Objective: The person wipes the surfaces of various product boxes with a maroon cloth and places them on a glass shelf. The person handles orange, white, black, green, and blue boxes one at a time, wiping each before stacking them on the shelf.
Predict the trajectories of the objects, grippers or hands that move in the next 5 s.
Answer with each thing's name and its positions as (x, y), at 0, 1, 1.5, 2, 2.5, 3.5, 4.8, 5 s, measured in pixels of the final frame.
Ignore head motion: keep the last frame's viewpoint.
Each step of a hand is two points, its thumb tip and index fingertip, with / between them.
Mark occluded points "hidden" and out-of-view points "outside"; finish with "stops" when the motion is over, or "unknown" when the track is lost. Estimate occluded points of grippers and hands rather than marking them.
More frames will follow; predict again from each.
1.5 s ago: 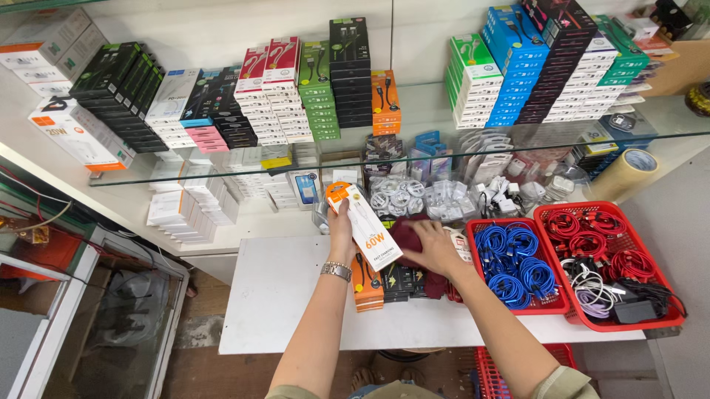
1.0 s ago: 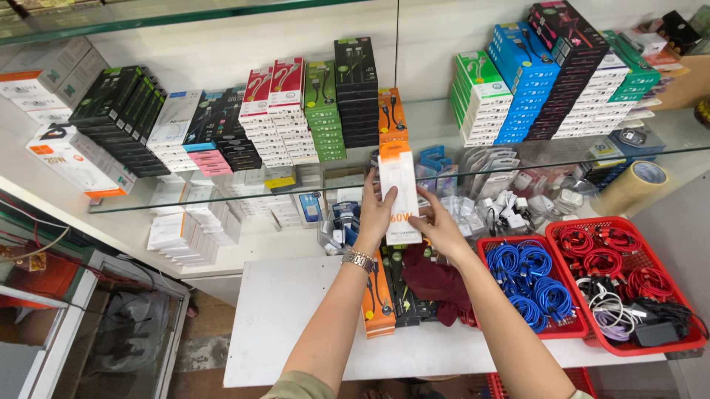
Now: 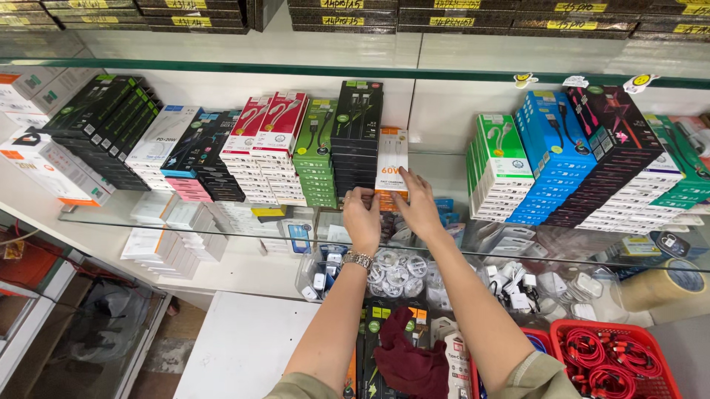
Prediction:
maroon cloth: (410, 358) (399, 349) (362, 321) (394, 302) (397, 296) (392, 312) (396, 278) (381, 294)
orange cable box: (353, 371) (340, 351) (358, 368) (361, 342) (365, 340) (354, 347) (380, 354) (359, 334)
left hand: (377, 194)/(371, 195) (339, 328)/(322, 318) (338, 302)/(364, 297) (374, 341)/(377, 319) (376, 342)/(375, 318) (351, 320)/(356, 300) (359, 309)/(363, 292) (335, 300)/(340, 283)
right hand: (394, 195)/(403, 168) (391, 380)/(414, 334) (353, 340)/(383, 310) (383, 312)/(409, 286) (389, 307)/(418, 279) (380, 326)/(395, 299) (387, 319)/(408, 288) (374, 346)/(390, 304)

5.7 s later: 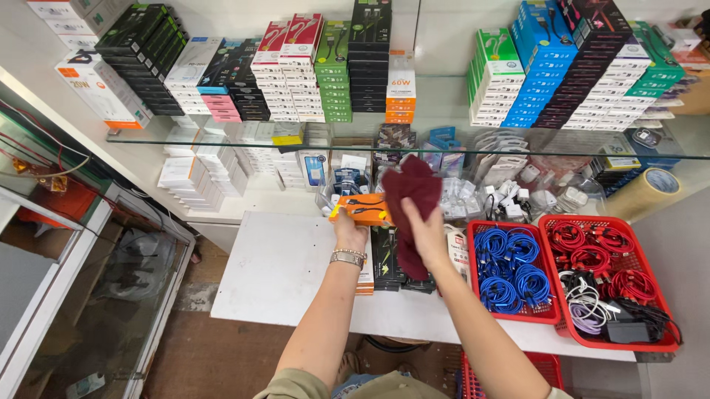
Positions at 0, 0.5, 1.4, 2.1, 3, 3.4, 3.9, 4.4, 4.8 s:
maroon cloth: (412, 202) (384, 204) (428, 253) (428, 253) (428, 253) (421, 244) (440, 241) (396, 202) (399, 192)
orange cable box: (362, 209) (380, 231) (396, 153) (399, 63) stops
white and orange 60W box: (365, 266) (365, 266) (365, 266) (365, 266) (365, 266) (358, 250) (358, 251) (390, 234) (387, 214)
left hand: (340, 205)/(349, 197) (362, 193)/(378, 189) (388, 142)/(375, 125) (391, 91)/(383, 81) (361, 173)/(357, 177) (358, 239)/(336, 235) (365, 245)/(342, 240) (395, 227)/(384, 196) (391, 217)/(386, 193)
right hand: (405, 203)/(409, 195) (388, 221)/(399, 194) (401, 183)/(416, 154) (402, 101)/(409, 71) (428, 155)/(437, 146) (404, 252)/(421, 209) (440, 229)/(450, 208) (387, 216)/(404, 185) (400, 191)/(412, 165)

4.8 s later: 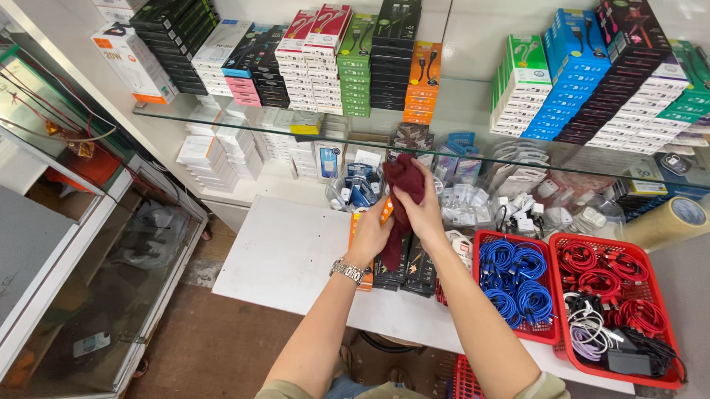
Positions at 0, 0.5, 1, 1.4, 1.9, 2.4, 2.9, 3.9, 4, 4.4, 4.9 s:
maroon cloth: (403, 194) (410, 192) (427, 186) (398, 216) (409, 201) (408, 209) (427, 225) (394, 192) (385, 198) (381, 230) (394, 209)
white and orange 60W box: (387, 214) (389, 204) (396, 197) (350, 186) (367, 213) (377, 214) (385, 210) (375, 214) (369, 208) (338, 189) (378, 215)
left hand: (391, 218)/(389, 193) (393, 216)/(388, 194) (399, 209)/(389, 189) (340, 173)/(338, 164) (348, 207)/(355, 202) (385, 184)/(381, 174) (424, 225)/(416, 176) (355, 176)/(373, 169) (351, 173)/(375, 171) (318, 165)/(345, 162) (372, 186)/(387, 185)
right hand: (402, 192)/(417, 168) (409, 182)/(424, 164) (422, 166)/(427, 154) (399, 209)/(411, 186) (413, 186)/(427, 173) (405, 192)/(410, 181) (446, 188)/(427, 181) (379, 195)/(395, 178) (373, 205)/(389, 185) (377, 236)/(381, 208) (383, 206)/(394, 187)

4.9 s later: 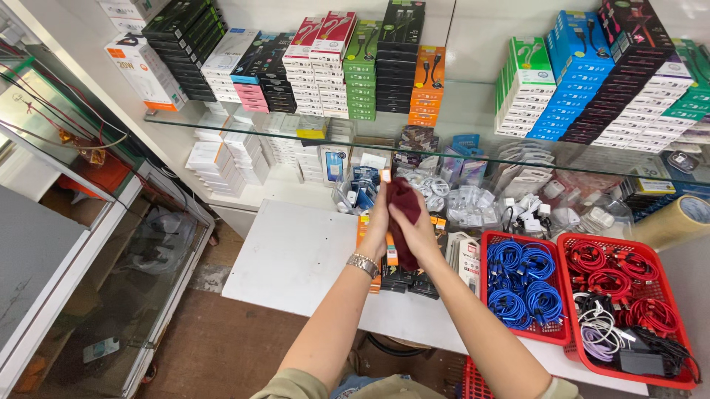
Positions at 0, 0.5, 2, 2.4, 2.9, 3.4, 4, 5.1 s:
maroon cloth: (404, 211) (394, 234) (436, 266) (436, 266) (436, 266) (436, 266) (443, 259) (431, 197)
white and orange 60W box: (388, 217) (367, 195) (434, 65) (430, 56) (430, 63) stops
orange cable box: (367, 252) (367, 252) (367, 252) (367, 252) (367, 252) (372, 255) (363, 241) (408, 250)
left hand: (383, 188)/(397, 187) (350, 184)/(372, 183) (420, 98)/(416, 82) (416, 88)/(415, 80) (398, 128)/(397, 118) (376, 219)/(356, 208) (365, 231)/(356, 228) (428, 219)/(427, 208)
right hand: (394, 208)/(405, 189) (391, 242)/(393, 216) (439, 100)/(447, 82) (435, 94)/(442, 73) (436, 122)/(452, 103) (422, 214)/(431, 198) (435, 253)/(446, 229) (429, 191)/(434, 173)

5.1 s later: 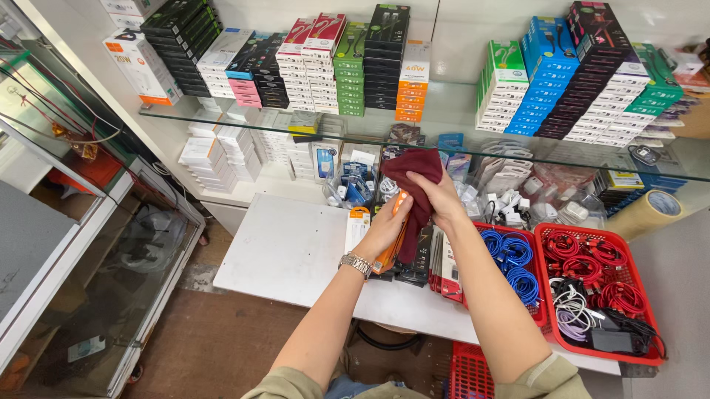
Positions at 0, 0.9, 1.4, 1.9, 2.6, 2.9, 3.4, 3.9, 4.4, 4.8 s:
maroon cloth: (414, 183) (394, 206) (389, 217) (396, 200) (434, 204) (423, 246) (423, 254) stops
orange cable box: (392, 231) (373, 189) (350, 201) (392, 238) (393, 212) (382, 215) (391, 141) (413, 58) (414, 39) (415, 47)
left hand: (409, 201)/(410, 193) (356, 163)/(372, 158) (321, 197)/(344, 183) (381, 193)/(395, 190) (393, 187)/(400, 187) (379, 191)/(378, 185) (389, 134)/(379, 119) (398, 96)/(393, 77) (404, 111)/(406, 67) (385, 126)/(384, 109)
right hand: (411, 175)/(416, 161) (389, 223)/(399, 196) (395, 229)/(402, 195) (392, 204)/(399, 175) (426, 189)/(428, 183) (405, 249)/(423, 224) (391, 173)/(405, 152) (421, 81)/(439, 68) (418, 80)/(423, 55) (426, 119)/(437, 110)

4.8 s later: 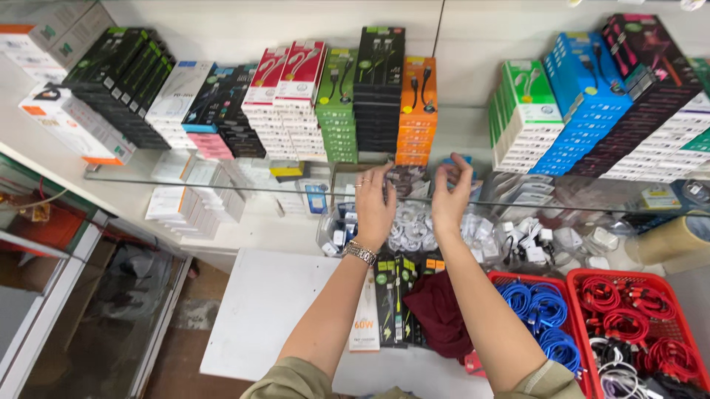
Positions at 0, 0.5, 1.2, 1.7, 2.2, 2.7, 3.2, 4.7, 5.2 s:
maroon cloth: (439, 314) (439, 314) (448, 290) (447, 271) (456, 269) (435, 293) (451, 280) (464, 322) (464, 322)
white and orange 60W box: (365, 315) (364, 308) (354, 272) (431, 303) (430, 326) (395, 293) (436, 331) (415, 233) (432, 109)
left hand: (390, 185)/(388, 164) (370, 280)/(344, 273) (361, 249)/(358, 237) (423, 293)/(425, 272) (419, 273)/(419, 255) (359, 243)/(361, 232) (413, 270)/(423, 266) (408, 203)/(403, 188) (415, 146)/(408, 123)
right hand: (439, 170)/(452, 157) (409, 256)/(409, 246) (444, 291)/(458, 261) (454, 263)/(469, 239) (458, 256)/(463, 236) (431, 298)/(437, 270) (446, 266)/(456, 247) (430, 263)/(430, 231) (438, 143)/(446, 121)

